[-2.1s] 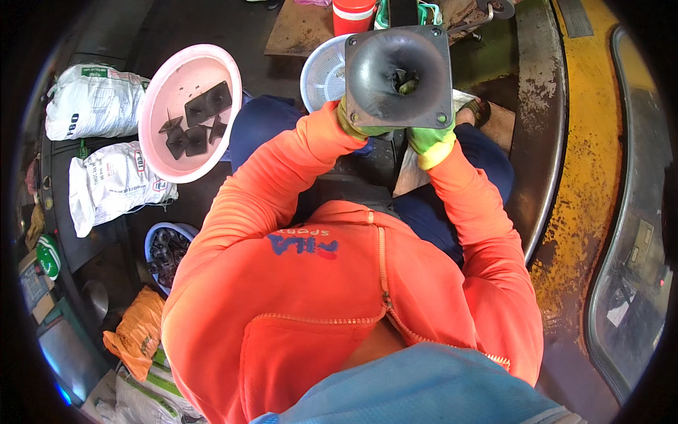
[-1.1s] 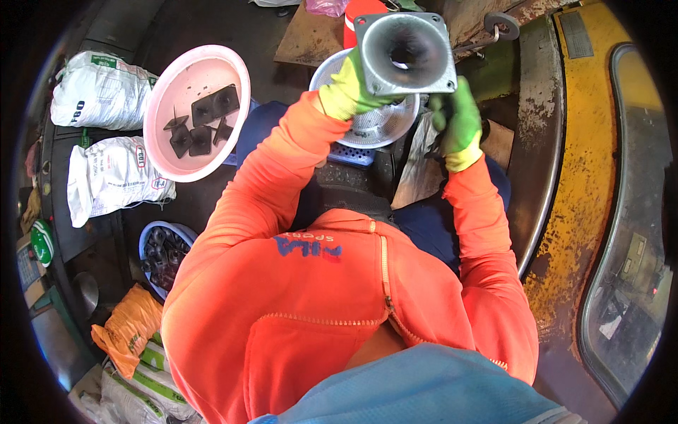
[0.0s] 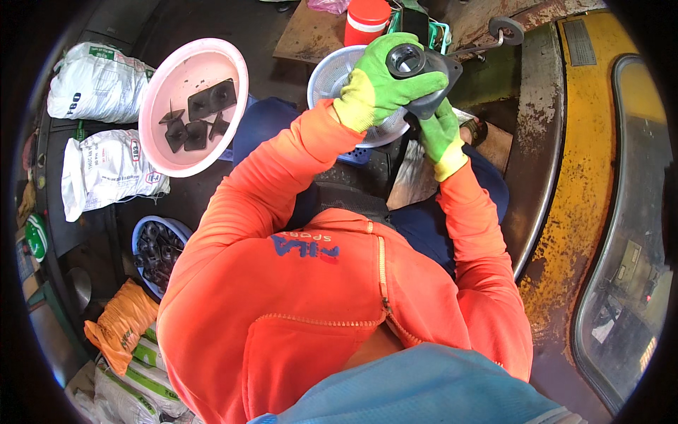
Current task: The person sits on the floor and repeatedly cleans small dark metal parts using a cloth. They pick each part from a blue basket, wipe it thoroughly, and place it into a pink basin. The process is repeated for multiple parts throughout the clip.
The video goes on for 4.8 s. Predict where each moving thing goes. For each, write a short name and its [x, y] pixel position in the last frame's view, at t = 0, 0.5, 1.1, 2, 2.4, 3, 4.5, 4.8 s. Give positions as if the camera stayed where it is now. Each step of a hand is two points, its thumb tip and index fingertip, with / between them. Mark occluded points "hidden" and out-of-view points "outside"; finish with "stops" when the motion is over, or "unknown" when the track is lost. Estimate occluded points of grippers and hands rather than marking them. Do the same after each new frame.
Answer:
black plastic horn with square flange: [420, 76] [432, 97] [428, 102] [410, 168] [440, 104] [424, 154] [386, 84] [386, 76]
left hand: [435, 87]/[424, 54] [449, 109]/[430, 67] [444, 115]/[444, 82] [377, 193]/[433, 178] [453, 126]/[450, 83] [413, 182]/[444, 158] [384, 43]/[418, 53] [383, 53]/[408, 36]
right hand: [413, 101]/[411, 83] [413, 93]/[415, 80] [396, 104]/[401, 75] [390, 173]/[390, 130] [428, 93]/[425, 72] [402, 171]/[395, 137] [431, 97]/[429, 79] [414, 100]/[414, 82]

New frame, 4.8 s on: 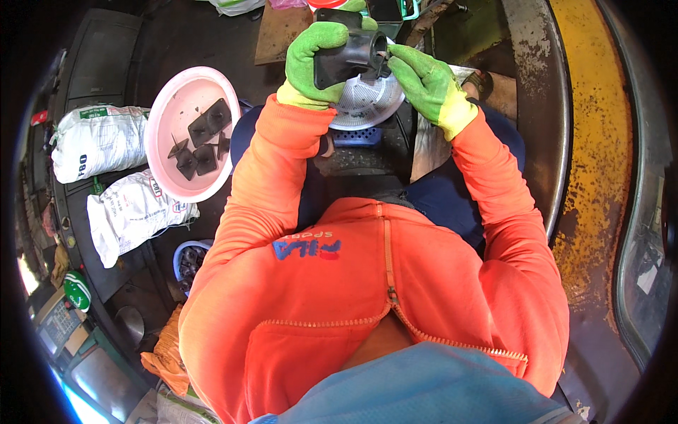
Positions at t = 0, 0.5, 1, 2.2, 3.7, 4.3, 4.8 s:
black plastic horn with square flange: [347, 53] [353, 41] [357, 42] [352, 55] [362, 61] [183, 165] hidden
black-handled trimming knife: [394, 57] [402, 99] [429, 71] [396, 55] [410, 110] hidden hidden
left hand: [331, 32]/[358, 6] [364, 51]/outside [373, 73]/outside [335, 44]/[374, 10] [389, 96]/[350, 16] [152, 188]/[166, 140] [263, 261]/[266, 264]
right hand: [389, 68]/[384, 49] [387, 71]/[370, 75] [424, 46]/[396, 62] [400, 64]/[392, 41] [407, 82]/[380, 103] [376, 87]/[369, 74] [399, 80]/[396, 71]

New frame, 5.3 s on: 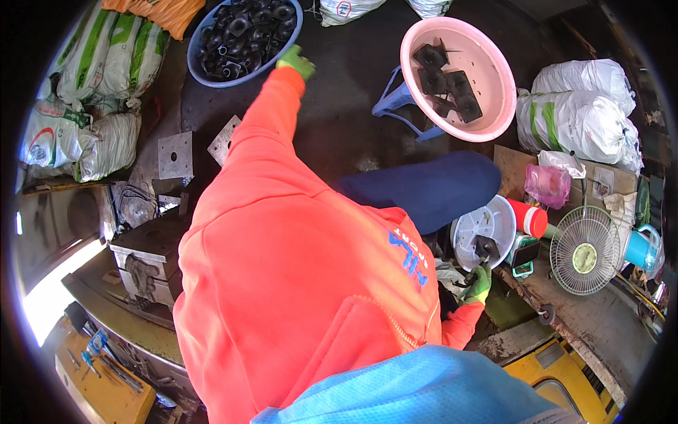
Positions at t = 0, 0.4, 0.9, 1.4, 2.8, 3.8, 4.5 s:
black plastic horn with square flange: [485, 248] [485, 248] [487, 249] [520, 269] [520, 294] [520, 303] [511, 299]
black-handled trimming knife: hidden [505, 281] [490, 284] [507, 299] hidden hidden hidden
left hand: [305, 71]/[304, 71] [434, 93]/[438, 91] [481, 260]/[484, 246] [519, 262]/[522, 258] [516, 306]/[534, 290] [511, 308]/[532, 306] [507, 308]/[521, 305]
right hand: [479, 267]/[481, 260] [503, 280]/[508, 273] [492, 285]/[494, 282] [518, 297]/[513, 290] [521, 285]/[525, 278] [512, 284]/[524, 285] [502, 285]/[521, 283]

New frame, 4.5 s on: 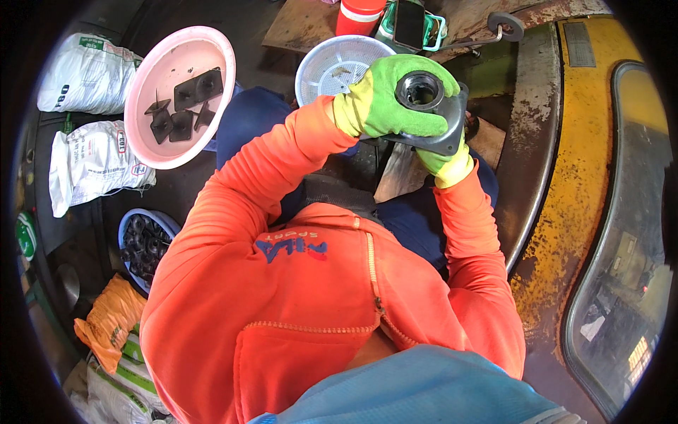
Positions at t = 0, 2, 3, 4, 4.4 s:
black plastic horn with square flange: [426, 107] [406, 154] [416, 144] [424, 139] [398, 89]
left hand: [433, 127]/[446, 93] [393, 188]/[447, 172] [410, 171]/[443, 145] [424, 166]/[448, 133] [404, 115]/[436, 97]
right hand: [392, 120]/[404, 80] [372, 157]/[371, 122] [386, 150]/[386, 121] [390, 152]/[394, 114] [429, 120]/[409, 135]

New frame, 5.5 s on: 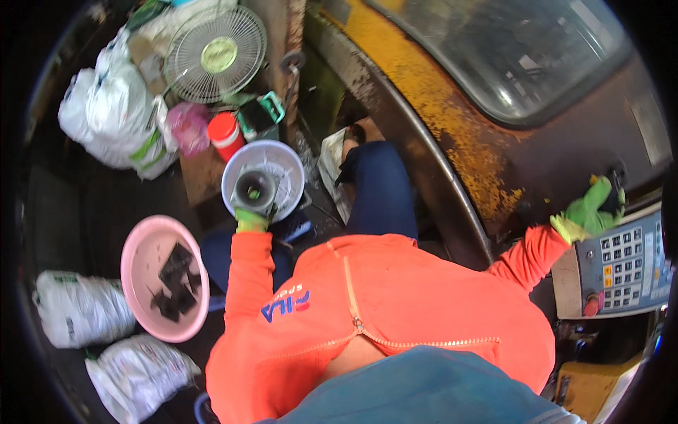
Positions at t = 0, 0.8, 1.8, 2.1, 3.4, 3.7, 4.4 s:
black plastic horn with square flange: [255, 191] [239, 203] [287, 169] [341, 134] [174, 240] [234, 184] [261, 207]
black plastic horn with square flange: hidden hidden [574, 60] [421, 45] [176, 275] stops
black-handled trimming knife: [617, 189] hidden hidden hidden [391, 16] [414, 30] [489, 61]
yellow sliding machine door with window: [509, 58] outside outside outside outside outside [521, 15]
left hand: [275, 187]/[259, 170] [226, 188]/[235, 185] [275, 143]/[283, 147] [336, 90]/[360, 104] [162, 249]/[158, 242] [247, 185]/[228, 173] [279, 204]/[270, 194]
right hand: [602, 185]/[608, 183] [566, 75]/[570, 85] [575, 72]/[575, 74] [468, 64]/[454, 51] outside [432, 25]/[437, 16] [510, 32]/[498, 21]

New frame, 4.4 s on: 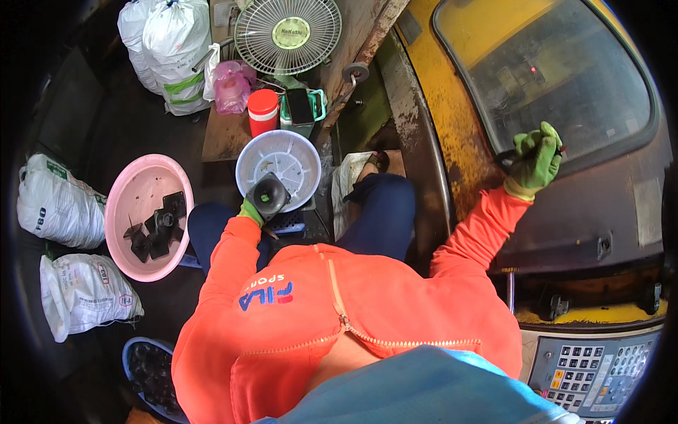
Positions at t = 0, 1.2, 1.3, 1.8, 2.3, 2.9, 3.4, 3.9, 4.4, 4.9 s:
black plastic horn with square flange: [268, 196] [259, 204] [259, 205] [259, 205] [259, 205] [258, 177] [279, 128] [300, 123] [299, 144] [278, 138]
black-handled trimming knife: [521, 156] [551, 239] [550, 238] [549, 237] [548, 237] [550, 241] [548, 240] [331, 117] [324, 126] [306, 133]
left hand: [285, 201]/[281, 188] [275, 209]/[271, 198] [276, 208]/[272, 200] [273, 205]/[271, 201] [272, 208]/[270, 197] [281, 175]/[276, 163] [297, 128]/[299, 109] [309, 130]/[292, 104] [279, 121]/[306, 120] [261, 114]/[286, 116]
right hand: [551, 138]/[546, 124] [586, 254]/[588, 231] [586, 256]/[591, 232] [585, 254]/[591, 228] [584, 254]/[591, 229] [582, 256]/[591, 229] [581, 258]/[589, 232] [321, 118]/[320, 115] [309, 126]/[307, 122] [310, 136]/[308, 128]

